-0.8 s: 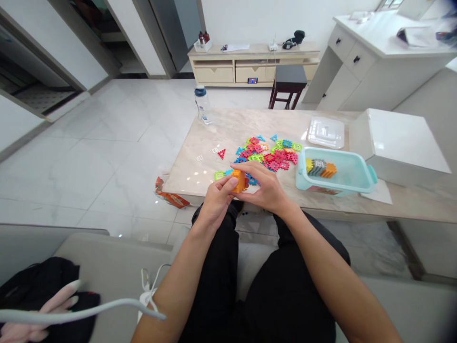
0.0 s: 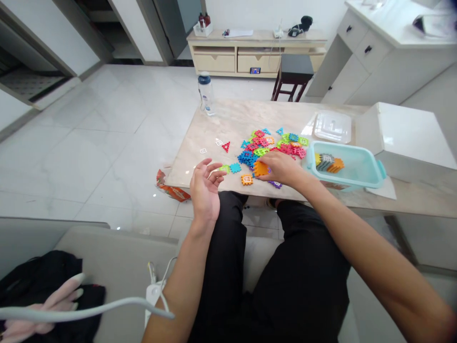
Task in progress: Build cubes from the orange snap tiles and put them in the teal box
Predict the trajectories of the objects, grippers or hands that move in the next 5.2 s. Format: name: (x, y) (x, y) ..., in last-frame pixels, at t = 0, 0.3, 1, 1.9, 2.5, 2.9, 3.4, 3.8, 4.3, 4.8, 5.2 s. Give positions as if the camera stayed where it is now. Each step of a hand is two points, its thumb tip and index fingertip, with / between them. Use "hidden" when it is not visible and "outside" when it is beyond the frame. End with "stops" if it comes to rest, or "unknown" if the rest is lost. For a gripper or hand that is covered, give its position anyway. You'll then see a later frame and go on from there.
stack of orange snap tiles: (261, 169) (250, 176) (248, 179) (247, 180) (249, 181) (249, 181) (245, 178) stops
left hand: (208, 163)/(211, 161) (208, 167)/(210, 163) (195, 167)/(197, 164) (192, 169)/(196, 165) (191, 168)/(195, 165) (190, 168)/(195, 166) (203, 168)/(206, 167) (224, 174)/(224, 172) (244, 183)/(243, 180) (237, 198)/(239, 192) (233, 193)/(237, 190)
right hand: (257, 178)/(257, 166) (248, 183)/(250, 174) (248, 185)/(250, 177) (247, 186)/(247, 177) (249, 187)/(248, 177) (249, 188)/(247, 178) (243, 187)/(243, 171) (243, 182)/(246, 175) (270, 156)/(267, 155) unknown

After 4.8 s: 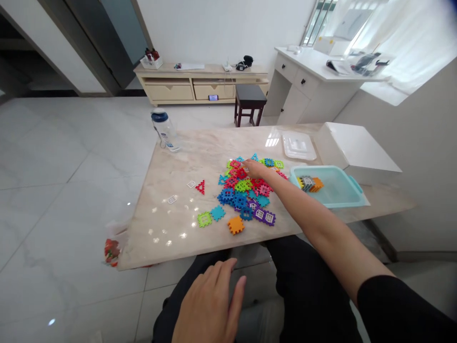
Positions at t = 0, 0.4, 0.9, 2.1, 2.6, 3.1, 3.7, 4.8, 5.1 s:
orange snap tile with white center: (250, 171) (251, 171) (247, 194) hidden hidden hidden (234, 193) (244, 194) (246, 191)
orange snap tile: hidden hidden hidden hidden (232, 177) (239, 171) (252, 161) (247, 193) (247, 190)
left hand: (240, 281)/(238, 264) (233, 277)/(235, 264) (249, 265)/(245, 259) (211, 213)/(220, 216) (218, 211)/(225, 212) (229, 211)/(235, 211) (238, 196)/(233, 205) (254, 192)/(249, 189) (244, 180)/(246, 187)

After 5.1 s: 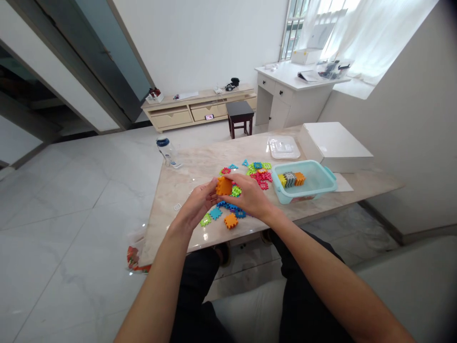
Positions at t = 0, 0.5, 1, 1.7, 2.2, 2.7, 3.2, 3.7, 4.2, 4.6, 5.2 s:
orange snap tile with white center: (224, 187) (225, 188) (224, 187) (224, 186) (224, 187) (224, 187) (224, 187) (232, 206) (234, 221) (234, 222) (229, 219)
orange snap tile: (225, 186) (225, 187) (225, 187) (226, 186) (226, 187) (226, 187) (226, 187) (231, 205) (234, 220) (234, 221) (229, 218)
left hand: (219, 178)/(226, 184) (224, 184)/(228, 186) (224, 183)/(228, 185) (224, 181)/(228, 185) (225, 183)/(230, 189) (225, 183)/(228, 188) (224, 182)/(228, 187) (195, 184)/(195, 185) (194, 185)/(197, 184) (190, 185)/(193, 185) (201, 185)/(200, 183)
right hand: (221, 195)/(220, 178) (222, 200)/(220, 179) (223, 198)/(220, 181) (224, 196)/(222, 181) (225, 196)/(222, 180) (226, 195)/(222, 180) (223, 195)/(220, 177) (234, 214)/(229, 205) (237, 227)/(233, 219) (237, 228)/(233, 217) (234, 221)/(231, 213)

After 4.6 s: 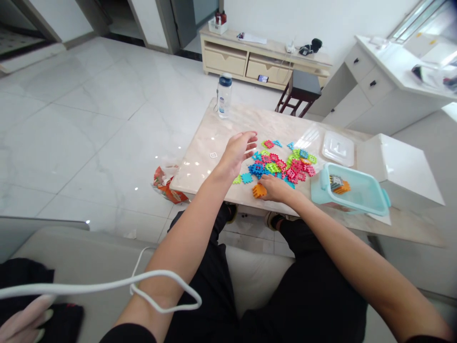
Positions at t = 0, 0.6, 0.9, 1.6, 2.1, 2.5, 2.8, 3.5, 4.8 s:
orange snap tile with white center: (306, 161) (306, 161) (306, 161) (306, 161) (306, 161) (306, 161) (308, 158) (288, 149) (288, 158)
blue square snap tile: (304, 153) (304, 153) (304, 153) (305, 148) (302, 154) (298, 152) (295, 150) (287, 145) (287, 145)
left hand: (257, 135)/(258, 136) (266, 140)/(261, 138) (277, 155)/(274, 153) (306, 157)/(306, 155) (303, 160)/(302, 157) (300, 157)/(301, 154) (304, 161)/(305, 159) (284, 147)/(283, 149) (289, 164)/(289, 162)
right hand: (262, 197)/(261, 186) (268, 190)/(267, 182) (270, 197)/(269, 189) (298, 191)/(289, 187) (293, 196)/(283, 189) (294, 190)/(284, 185) (298, 189)/(287, 185) (283, 196)/(284, 191) (290, 151)/(283, 164)

